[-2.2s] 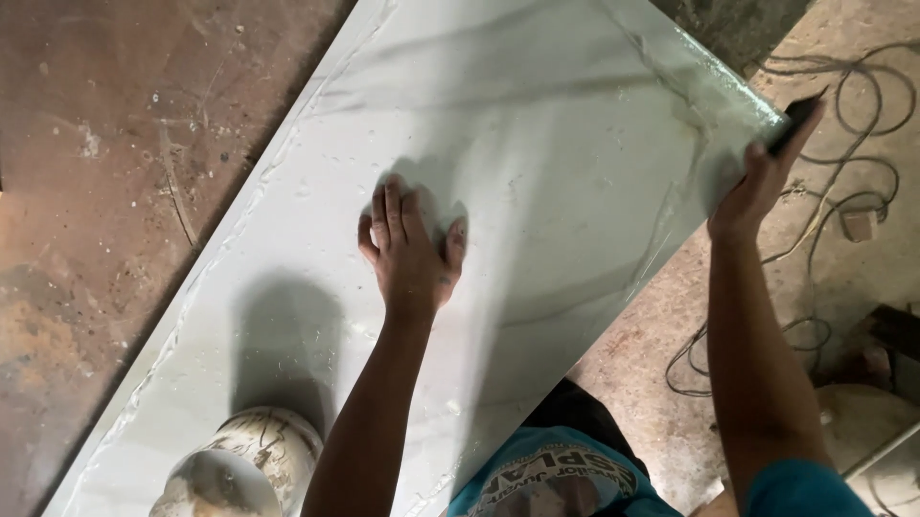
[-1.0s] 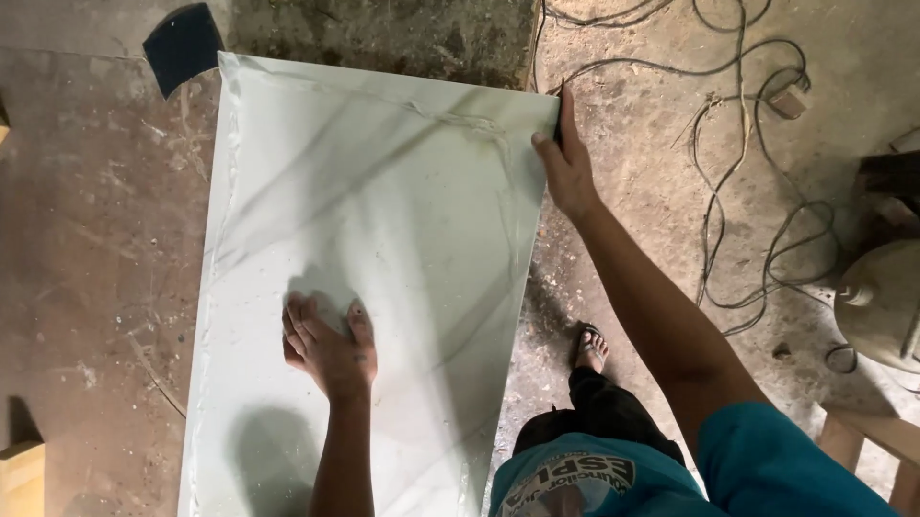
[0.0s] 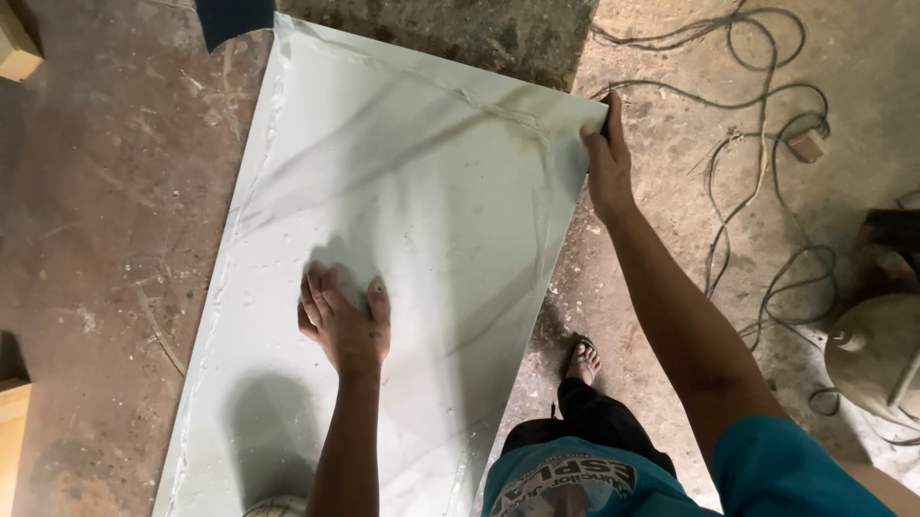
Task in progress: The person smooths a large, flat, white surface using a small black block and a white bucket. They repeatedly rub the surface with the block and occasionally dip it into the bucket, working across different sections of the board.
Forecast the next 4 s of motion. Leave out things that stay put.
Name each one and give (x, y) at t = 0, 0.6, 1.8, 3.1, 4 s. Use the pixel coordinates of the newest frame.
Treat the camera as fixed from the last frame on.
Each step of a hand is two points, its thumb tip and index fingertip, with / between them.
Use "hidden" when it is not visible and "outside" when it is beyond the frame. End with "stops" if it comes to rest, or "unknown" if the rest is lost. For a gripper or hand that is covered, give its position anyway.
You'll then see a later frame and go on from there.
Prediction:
small black sanding block: (607, 118) (538, 323) (532, 341) (481, 490) (469, 516)
right hand: (580, 136)/(613, 97) (511, 315)/(557, 258) (505, 341)/(556, 289) (453, 506)/(505, 449) outside/(490, 479)

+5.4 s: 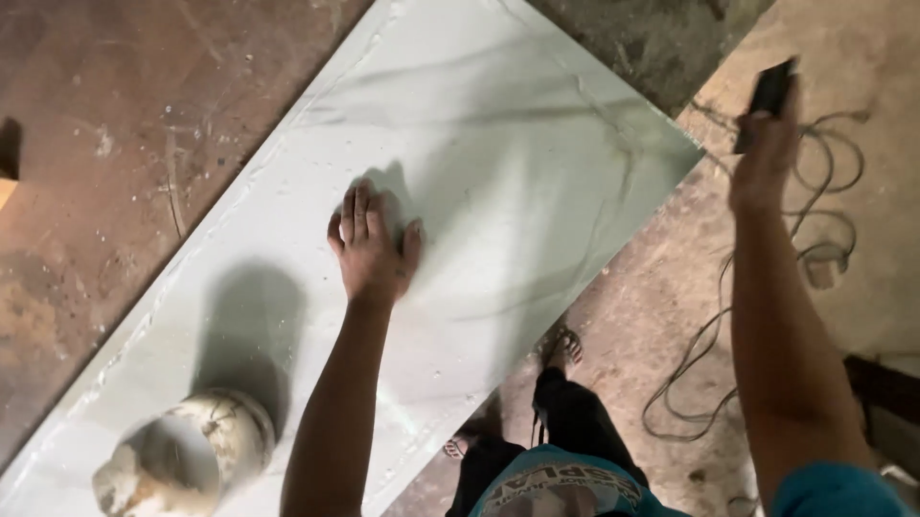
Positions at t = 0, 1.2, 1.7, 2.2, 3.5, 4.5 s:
small black sanding block: (766, 103) hidden (167, 512) outside outside (542, 357)
left hand: (414, 223)/(378, 197) (248, 401)/(233, 388) outside/(188, 516) outside (392, 501)/outside (557, 320)/(541, 365)
right hand: (750, 129)/(788, 82) (661, 372)/(663, 356) (639, 311)/(637, 271) (489, 306)/(459, 282) (457, 314)/(434, 305) (476, 309)/(426, 295)

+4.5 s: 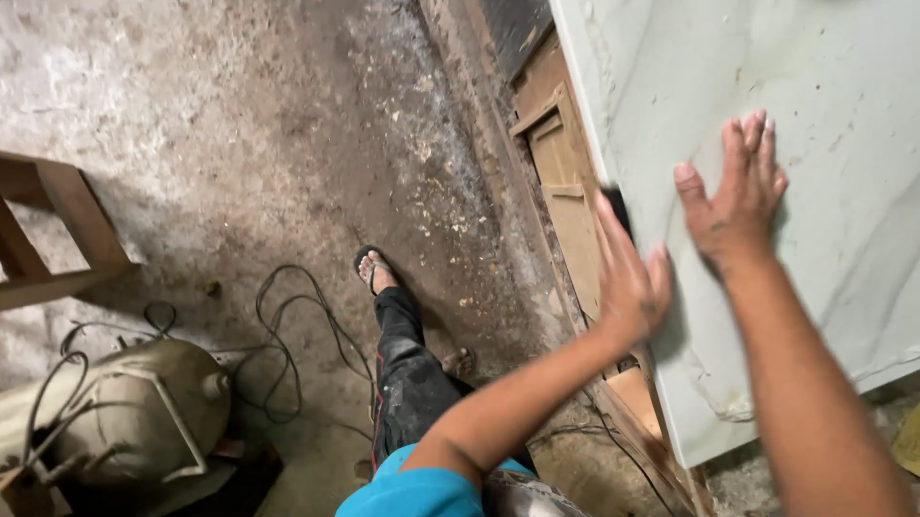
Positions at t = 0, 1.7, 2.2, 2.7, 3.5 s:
small black sanding block: (615, 213) hidden (604, 202) (565, 82) outside
left hand: (662, 251)/(601, 206) (698, 401)/(672, 338) (654, 235)/(617, 187) (640, 133)/(564, 83) (627, 13)/outside

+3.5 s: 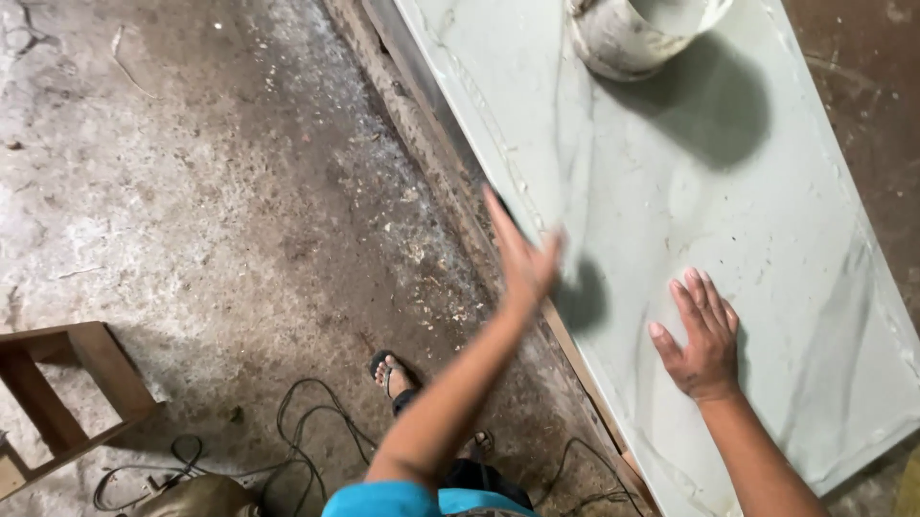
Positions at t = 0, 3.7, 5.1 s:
small black sanding block: (496, 205) outside outside
left hand: (570, 227)/(485, 178) outside outside
right hand: (651, 324)/(674, 281) outside outside

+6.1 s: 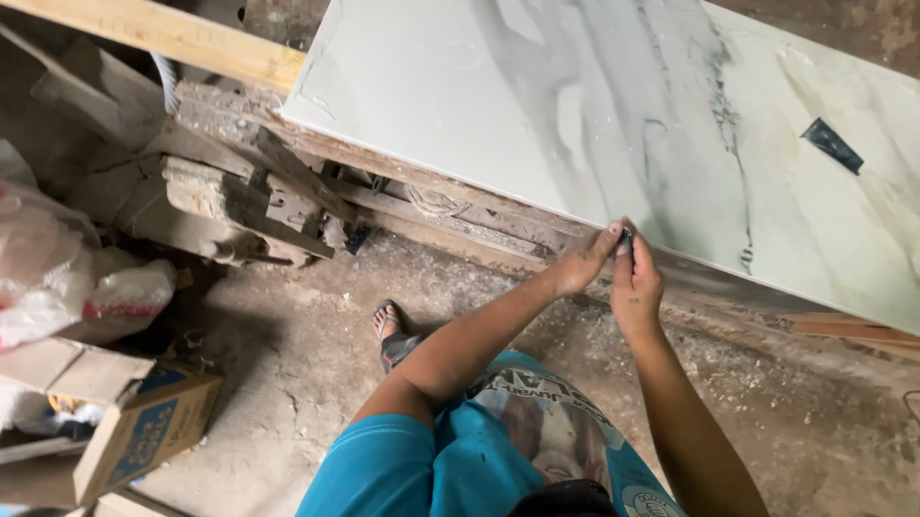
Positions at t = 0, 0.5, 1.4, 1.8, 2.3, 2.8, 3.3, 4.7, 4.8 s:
small black sanding block: (625, 241) (504, 191) (406, 156) (321, 116) (594, 227) (677, 260) (827, 317) outside outside
left hand: (634, 216)/(631, 230) (407, 192)/(431, 165) (299, 226)/(263, 183) (270, 147)/(245, 105) (461, 193)/(480, 162) (613, 249)/(644, 215) (685, 257)/(728, 237) outside outside
right hand: (624, 244)/(628, 221) (480, 196)/(478, 170) (391, 173)/(373, 144) (289, 123)/(268, 98) (567, 233)/(562, 207) (648, 256)/(655, 228) (802, 311)/(820, 291) outside outside

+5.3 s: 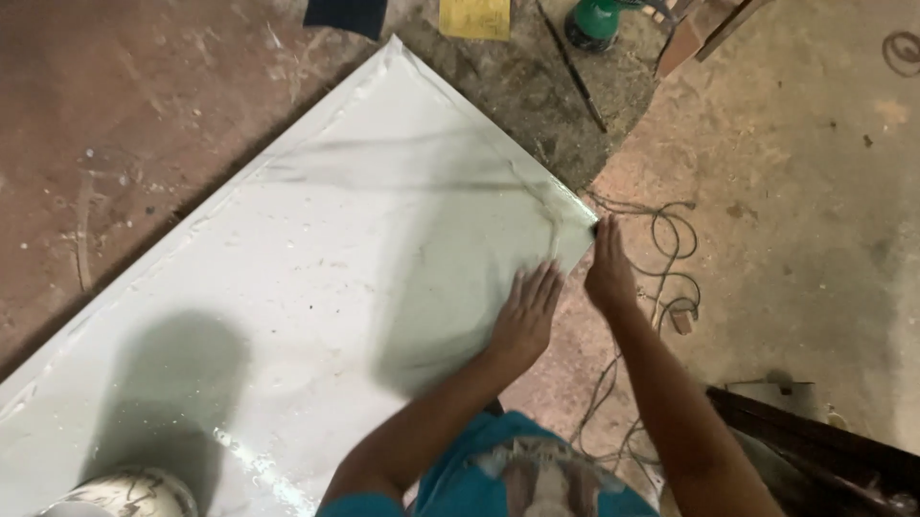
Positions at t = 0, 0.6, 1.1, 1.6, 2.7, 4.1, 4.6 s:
small black sanding block: (597, 230) (595, 215) (543, 161) (423, 66) (444, 79) outside hidden
left hand: (548, 308)/(563, 277) (500, 135)/(483, 106) (425, 87)/(400, 45) (412, 77)/(377, 74) (413, 77)/(372, 65) outside outside
right hand: (601, 270)/(604, 219) (593, 245)/(592, 199) (548, 198)/(534, 143) (423, 87)/(414, 54) (446, 105)/(437, 64) outside outside/(147, 507)

